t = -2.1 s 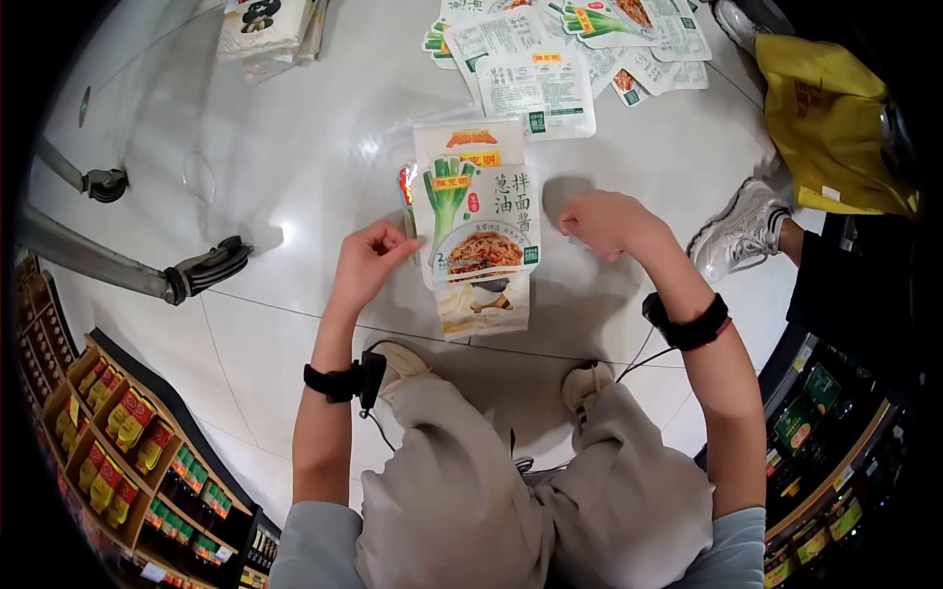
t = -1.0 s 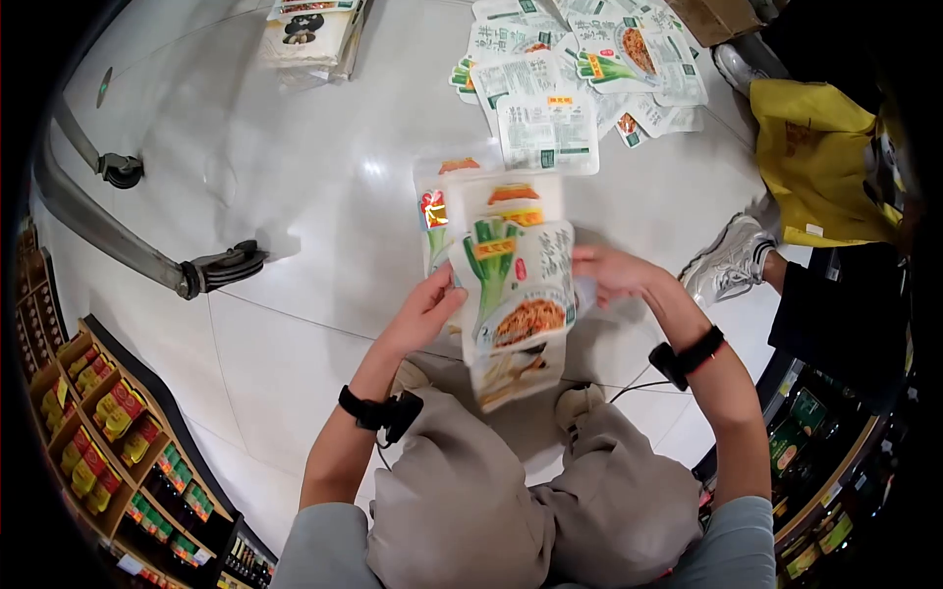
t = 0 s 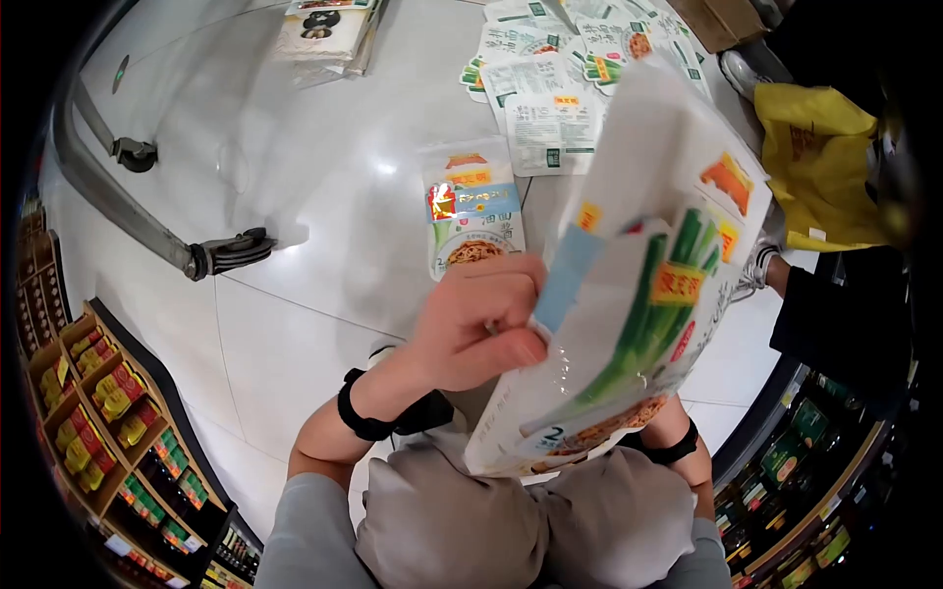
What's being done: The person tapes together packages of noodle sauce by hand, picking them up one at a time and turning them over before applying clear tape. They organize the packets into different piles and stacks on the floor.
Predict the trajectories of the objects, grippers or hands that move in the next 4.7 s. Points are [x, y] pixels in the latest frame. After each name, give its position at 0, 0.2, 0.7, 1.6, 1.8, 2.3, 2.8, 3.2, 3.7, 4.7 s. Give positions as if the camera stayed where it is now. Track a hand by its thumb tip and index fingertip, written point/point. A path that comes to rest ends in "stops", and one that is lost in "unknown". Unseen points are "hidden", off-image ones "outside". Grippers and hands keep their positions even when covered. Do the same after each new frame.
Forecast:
noodle pack bundled with scallion sauce packet: [634, 294] [616, 301] [594, 305] [551, 282] [467, 295] [374, 322] [375, 313] [611, 343] [634, 350] [585, 253]
roll of clear tape: hidden hidden hidden hidden [622, 345] [685, 247] [489, 237] [491, 243] [551, 253] hidden
left hand: [548, 357]/[494, 329] [475, 367]/[472, 342] [538, 316]/[536, 293] [497, 311]/[506, 255] [436, 246]/[465, 236] [414, 282]/[428, 290] [384, 261]/[486, 224] [511, 359]/[546, 264] [615, 321]/[610, 249] [573, 304]/[565, 241]
right hand: [589, 335]/[580, 309] [583, 344]/[574, 317] [571, 340]/[561, 315] [584, 313]/[563, 292] [620, 347]/[592, 313] [684, 261]/[665, 238] [501, 238]/[495, 220] [580, 234]/[520, 211] [627, 260]/[596, 232] [638, 206]/[635, 194]

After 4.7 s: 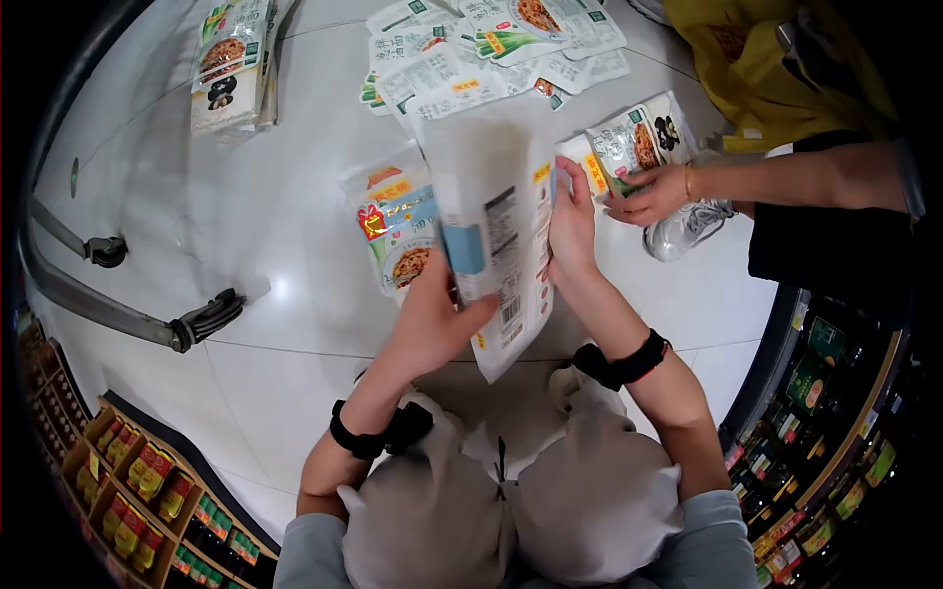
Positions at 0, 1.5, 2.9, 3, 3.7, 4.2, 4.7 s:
noodle pack bundled with scallion sauce packet: [498, 236] [430, 299] [350, 286] [358, 290] [423, 337] [411, 291] [338, 306]
roll of clear tape: hidden hidden [478, 244] [471, 249] [471, 267] [471, 279] [477, 252]
left hand: [493, 291]/[473, 230] [383, 309]/[409, 268] [363, 252]/[431, 288] [370, 259]/[438, 302] [360, 331]/[386, 322] [355, 260]/[389, 253] [341, 268]/[378, 293]
right hand: [555, 169]/[550, 158] [461, 285]/[452, 289] [467, 246]/[454, 232] [452, 251]/[441, 243] [463, 325]/[446, 329] [468, 286]/[452, 270] [459, 271]/[441, 235]

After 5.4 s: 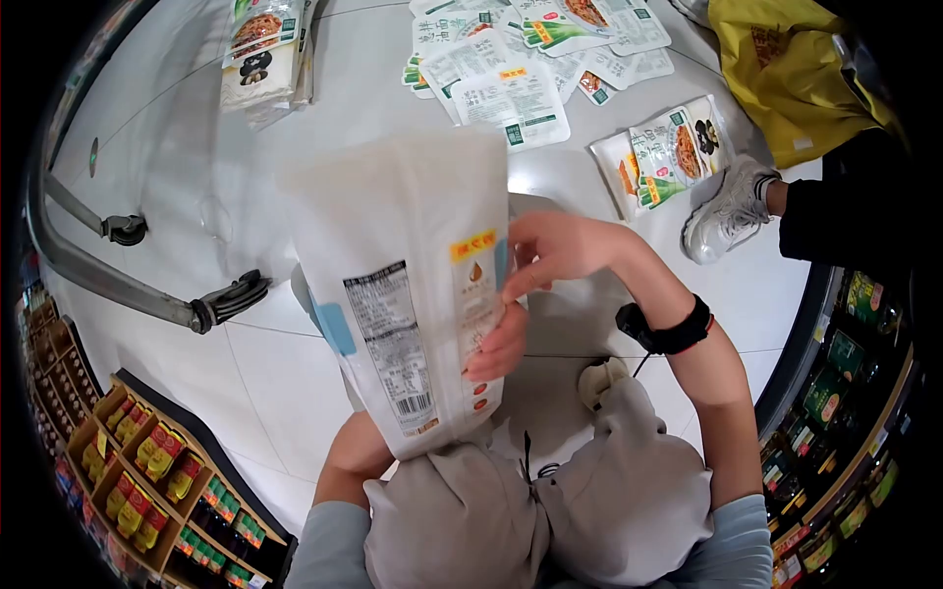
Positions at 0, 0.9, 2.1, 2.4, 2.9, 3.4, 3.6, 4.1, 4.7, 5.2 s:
noodle pack bundled with scallion sauce packet: [413, 294] [476, 270] [430, 310] [451, 312] [469, 309] [458, 298] [450, 290] [444, 286] [536, 318] [570, 326]
roll of clear tape: [519, 258] [534, 281] [508, 273] [524, 288] [540, 297] [564, 310] [582, 314] [642, 289] [551, 283] [462, 278]
left hand: [444, 283]/[486, 335] [436, 237]/[453, 240] [439, 273]/[486, 329] [433, 293]/[448, 279] [458, 323]/[442, 273] [431, 322]/[433, 282] [420, 312]/[424, 278] [411, 309]/[421, 273] [485, 355]/[510, 305] [515, 369]/[542, 312]
right hand: [503, 292]/[489, 266] [515, 289]/[522, 270] [499, 296]/[487, 267] [507, 303]/[500, 292] [521, 293]/[516, 286] [568, 321]/[539, 296] [597, 324]/[564, 299] [624, 292]/[614, 281] [511, 277]/[493, 255] [508, 316]/[474, 287]

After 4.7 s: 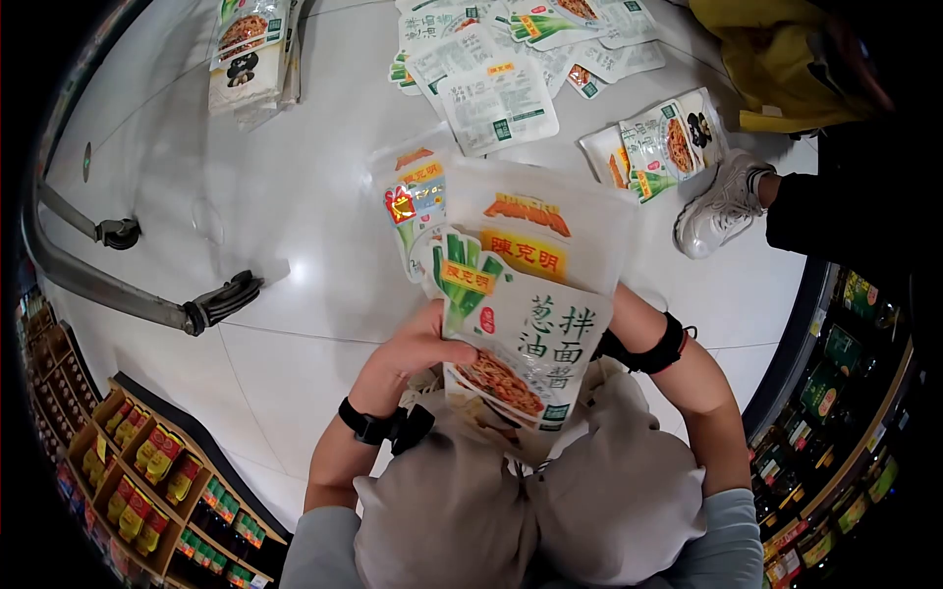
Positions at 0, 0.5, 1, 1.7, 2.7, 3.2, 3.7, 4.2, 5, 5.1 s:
noodle pack bundled with scallion sauce packet: [523, 317] [558, 324] [508, 273] [500, 242] [500, 270] [565, 212] [646, 273] [637, 287] [611, 296] [608, 294]
roll of clear tape: [536, 281] [446, 277] [513, 257] [594, 235] stops
left hand: [471, 355]/[497, 303] [502, 368]/[530, 310] [482, 315]/[478, 257] [480, 256]/[475, 230] [442, 193]/[472, 212] [532, 282]/[511, 205] [596, 328]/[611, 237] [581, 287]/[601, 250] [587, 301]/[600, 299] [583, 305]/[603, 304]
right hand: [498, 275]/[480, 253] [494, 315]/[460, 286] [576, 241]/[562, 227] [535, 228]/[523, 210] [514, 262]/[514, 231] [594, 193]/[565, 184] [617, 208]/[586, 199] [624, 216]/[592, 218] unknown

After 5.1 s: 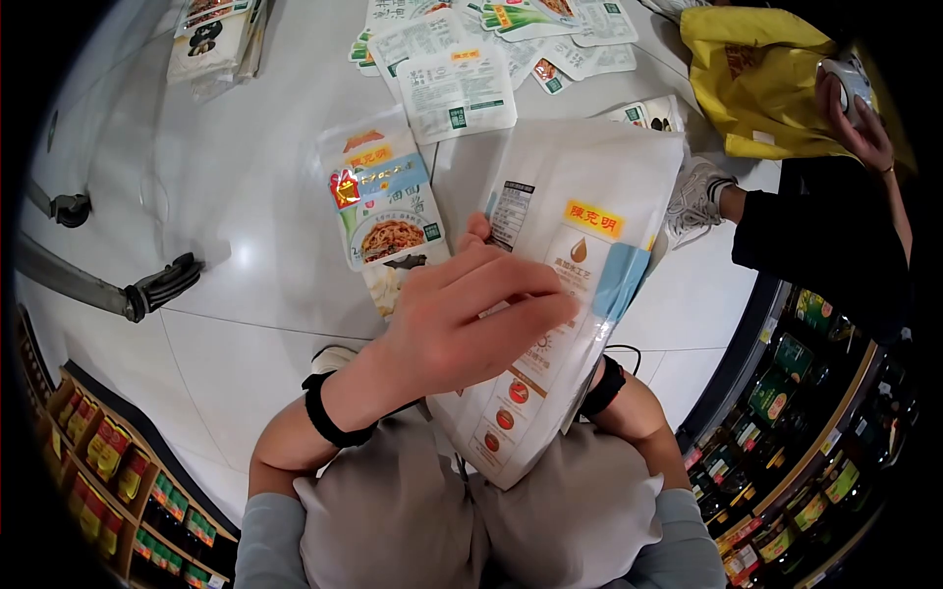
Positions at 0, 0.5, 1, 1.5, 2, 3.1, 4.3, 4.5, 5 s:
noodle pack bundled with scallion sauce packet: [560, 294] [554, 299] [518, 299] [476, 236] [454, 243] [287, 250] [302, 234] stops
white and green scallion sauce packet: [457, 93] [457, 93] [457, 93] [457, 93] [457, 93] [457, 93] [487, 94] [499, 119] [398, 210]
left hand: [531, 304]/[554, 305] [537, 302]/[556, 287] [508, 311]/[507, 299] [444, 229]/[439, 216] [431, 227]/[423, 208] [264, 238]/[269, 234] [439, 78]/[429, 66] [500, 146]/[480, 153] [370, 260]/[347, 223]

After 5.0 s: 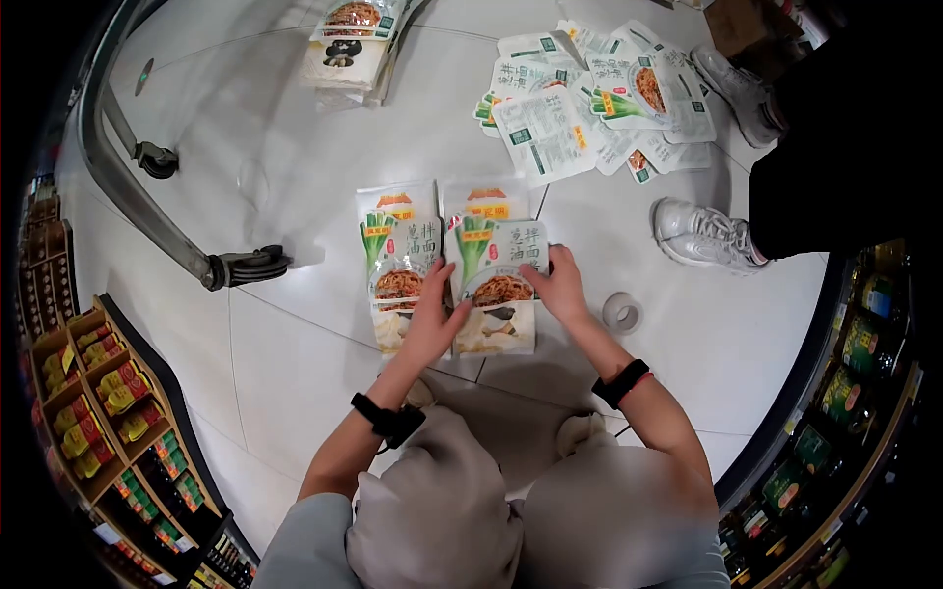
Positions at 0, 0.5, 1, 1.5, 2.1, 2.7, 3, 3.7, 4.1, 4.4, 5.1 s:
roll of clear tape: [622, 312] [622, 312] [622, 312] [619, 312] [550, 393] [631, 322] [629, 307] [610, 302] [625, 304] [616, 305] [624, 321]
noodle pack with blue gift label: [491, 272] [531, 292] [531, 291] [531, 291] [531, 291] [531, 291] [531, 291] [531, 291] [531, 291] [531, 291] [568, 301]
white and green scallion sauce packet: [497, 262] [540, 277] [542, 278] [544, 279] [539, 281] [539, 281] [539, 281] [539, 281] [539, 281] [539, 281] [581, 298]
left hand: [466, 300]/[452, 263] [502, 302]/[498, 257] [540, 309]/[557, 272] [556, 313]/[570, 276] [533, 376]/[525, 368] [418, 276]/[409, 276] [431, 267]/[424, 267] [448, 280]/[470, 273] [476, 279]/[479, 274] [486, 282]/[482, 279] [551, 294]/[544, 289]
right hand: [524, 265]/[538, 251] [561, 284]/[571, 278] [565, 288]/[582, 283] [620, 333]/[628, 321] [567, 384]/[563, 384] [627, 320]/[645, 333] [615, 298]/[633, 310] [604, 293]/[616, 298] [591, 296]/[599, 276] [591, 292]/[590, 284] [610, 296]/[597, 296]

